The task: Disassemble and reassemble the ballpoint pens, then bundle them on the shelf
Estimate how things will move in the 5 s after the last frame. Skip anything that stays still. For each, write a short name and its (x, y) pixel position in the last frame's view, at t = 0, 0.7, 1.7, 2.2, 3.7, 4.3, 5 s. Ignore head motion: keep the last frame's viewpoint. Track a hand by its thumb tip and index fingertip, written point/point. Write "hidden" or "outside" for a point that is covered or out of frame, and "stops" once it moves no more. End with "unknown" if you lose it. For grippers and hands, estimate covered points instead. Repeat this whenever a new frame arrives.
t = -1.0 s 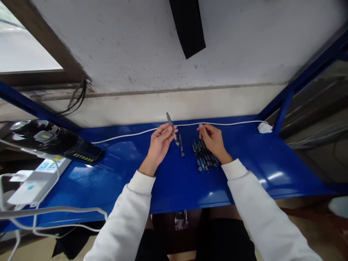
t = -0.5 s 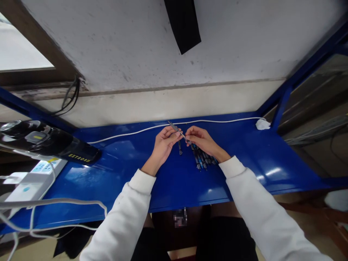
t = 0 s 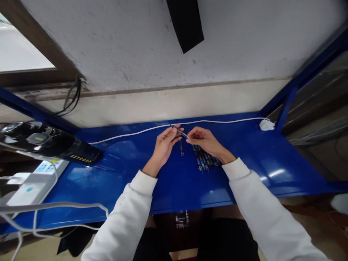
left hand: (177, 130)/(180, 126) (173, 127)/(176, 123) (172, 126)/(171, 134) (173, 126)/(171, 134) (174, 127)/(173, 134) (177, 130)/(177, 126) (172, 127)/(169, 128)
right hand: (186, 141)/(189, 138) (188, 138)/(186, 145) (187, 137)/(188, 135) (188, 136)/(185, 134) (187, 138)/(189, 135) (188, 135)/(185, 139) (189, 136)/(188, 134)

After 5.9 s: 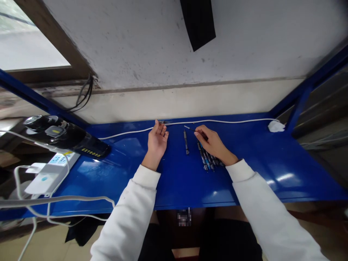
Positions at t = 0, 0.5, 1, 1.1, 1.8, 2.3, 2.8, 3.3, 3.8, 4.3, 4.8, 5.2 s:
grey ballpoint pen: (160, 122) (172, 124) (177, 125) (179, 126) (184, 136) (166, 123) (170, 125) (176, 129) (179, 130) (182, 132) (184, 135) (184, 134)
left hand: (158, 120)/(161, 124) (169, 121)/(169, 122) (174, 122)/(173, 121) (176, 123)/(176, 122) (196, 136)/(194, 137) (166, 118)/(168, 123) (174, 121)/(176, 125) (181, 124)/(183, 128) (187, 128)/(188, 132) (190, 132)/(190, 133) (194, 137)/(194, 133) (194, 136)/(194, 133)
right hand: (195, 134)/(195, 135) (193, 135)/(193, 137) (194, 135)/(195, 138) (194, 135)/(195, 138) (190, 139)/(198, 143) (201, 130)/(210, 135) (208, 126)/(210, 129) (193, 136)/(189, 133) (193, 135)/(190, 134) (193, 137)/(188, 134) (192, 138)/(195, 138) (191, 137)/(196, 137)

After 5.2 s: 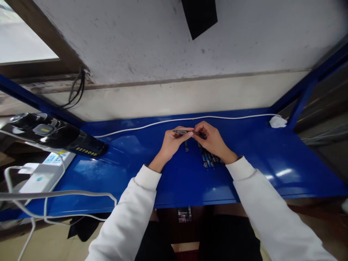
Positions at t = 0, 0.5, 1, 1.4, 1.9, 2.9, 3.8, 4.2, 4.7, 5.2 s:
grey ballpoint pen: (183, 131) (183, 130) (188, 132) (190, 136) (192, 136) (191, 134) (190, 135) (191, 136) (213, 119) (223, 117)
grey ballpoint pen: (186, 145) (186, 145) (186, 145) (186, 145) (186, 145) (186, 145) (186, 145) (186, 145) (185, 141) (177, 135)
left hand: (194, 133)/(194, 130) (191, 131)/(192, 128) (191, 133)/(189, 130) (195, 140)/(193, 135) (196, 139)/(194, 135) (193, 135)/(192, 133) (192, 135)/(191, 134) (193, 136)/(192, 135) (191, 140)/(188, 133) (176, 138)/(178, 133)
right hand: (191, 134)/(196, 133) (191, 135)/(193, 134) (198, 136)/(198, 141) (198, 139)/(201, 144) (199, 136)/(198, 142) (197, 138)/(199, 139) (198, 137)/(197, 145) (199, 136)/(198, 148) (217, 123)/(208, 131) (232, 122)/(228, 125)

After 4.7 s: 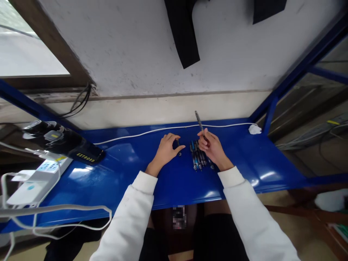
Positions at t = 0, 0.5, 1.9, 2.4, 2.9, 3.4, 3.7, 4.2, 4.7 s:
grey ballpoint pen: (201, 126) (216, 126) (251, 159) (254, 168) (283, 217) (296, 228) (271, 218) hidden hidden
grey ballpoint pen: (178, 146) (172, 141) (162, 145) (157, 151) (154, 182) (153, 206) (151, 229) (166, 246) hidden
left hand: (184, 145)/(181, 139) (171, 144)/(172, 140) (164, 145)/(166, 144) (160, 150)/(163, 149) (156, 184)/(161, 174) (157, 204)/(161, 187) (155, 229)/(160, 203) (158, 258)/(165, 210) unknown
right hand: (204, 129)/(198, 136) (216, 129)/(214, 131) (253, 148)/(245, 155) (251, 143)/(243, 154) (265, 163)/(256, 171) (246, 156)/(238, 158) (225, 163)/(225, 155) (233, 198)/(218, 179) unknown

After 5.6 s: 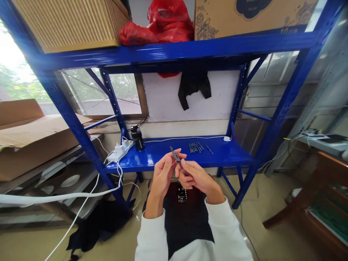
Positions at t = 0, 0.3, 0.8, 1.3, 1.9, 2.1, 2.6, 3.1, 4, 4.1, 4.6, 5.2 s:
grey ballpoint pen: (176, 157) (174, 160) (172, 160) (172, 156) (175, 154) (175, 155) (170, 156) (170, 155) (154, 153) (151, 154) (148, 156) (156, 153)
left hand: (171, 157)/(179, 151) (170, 156)/(178, 151) (168, 156)/(172, 157) (170, 154)/(169, 148) (175, 156)/(175, 149) (177, 158)/(175, 151) (177, 157)/(174, 158) (177, 156)/(173, 157) (155, 152)/(156, 148) (149, 152)/(151, 148) (144, 155)/(145, 151) (156, 153)/(157, 147)
right hand: (181, 160)/(178, 176) (178, 163)/(175, 176) (177, 162)/(176, 174) (174, 162)/(176, 166) (177, 162)/(177, 166) (175, 164)/(181, 166) (178, 162)/(179, 168) (179, 161)/(179, 169) (175, 164)/(175, 166) (176, 162)/(176, 166) (181, 158)/(178, 164) (175, 164)/(173, 171)

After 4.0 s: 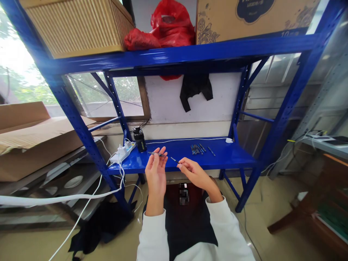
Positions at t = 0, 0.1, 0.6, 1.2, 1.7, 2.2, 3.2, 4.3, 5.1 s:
grey ballpoint pen: (157, 154) (153, 155) (150, 157) (159, 154) (161, 154) (169, 156) (147, 160) (158, 156) (166, 157)
left hand: (157, 153)/(159, 149) (151, 154)/(154, 150) (147, 157)/(148, 153) (158, 154)/(160, 148) (163, 155)/(164, 149) (177, 160)/(173, 151) (148, 157)/(145, 155) (166, 156)/(162, 151) (175, 159)/(171, 154)
right hand: (178, 165)/(178, 167) (178, 164)/(178, 167) (183, 159)/(180, 165) (177, 165)/(176, 172) (177, 166)/(175, 172) (177, 165)/(177, 171) (190, 154)/(185, 155) (176, 167)/(174, 170) (177, 167)/(183, 167)

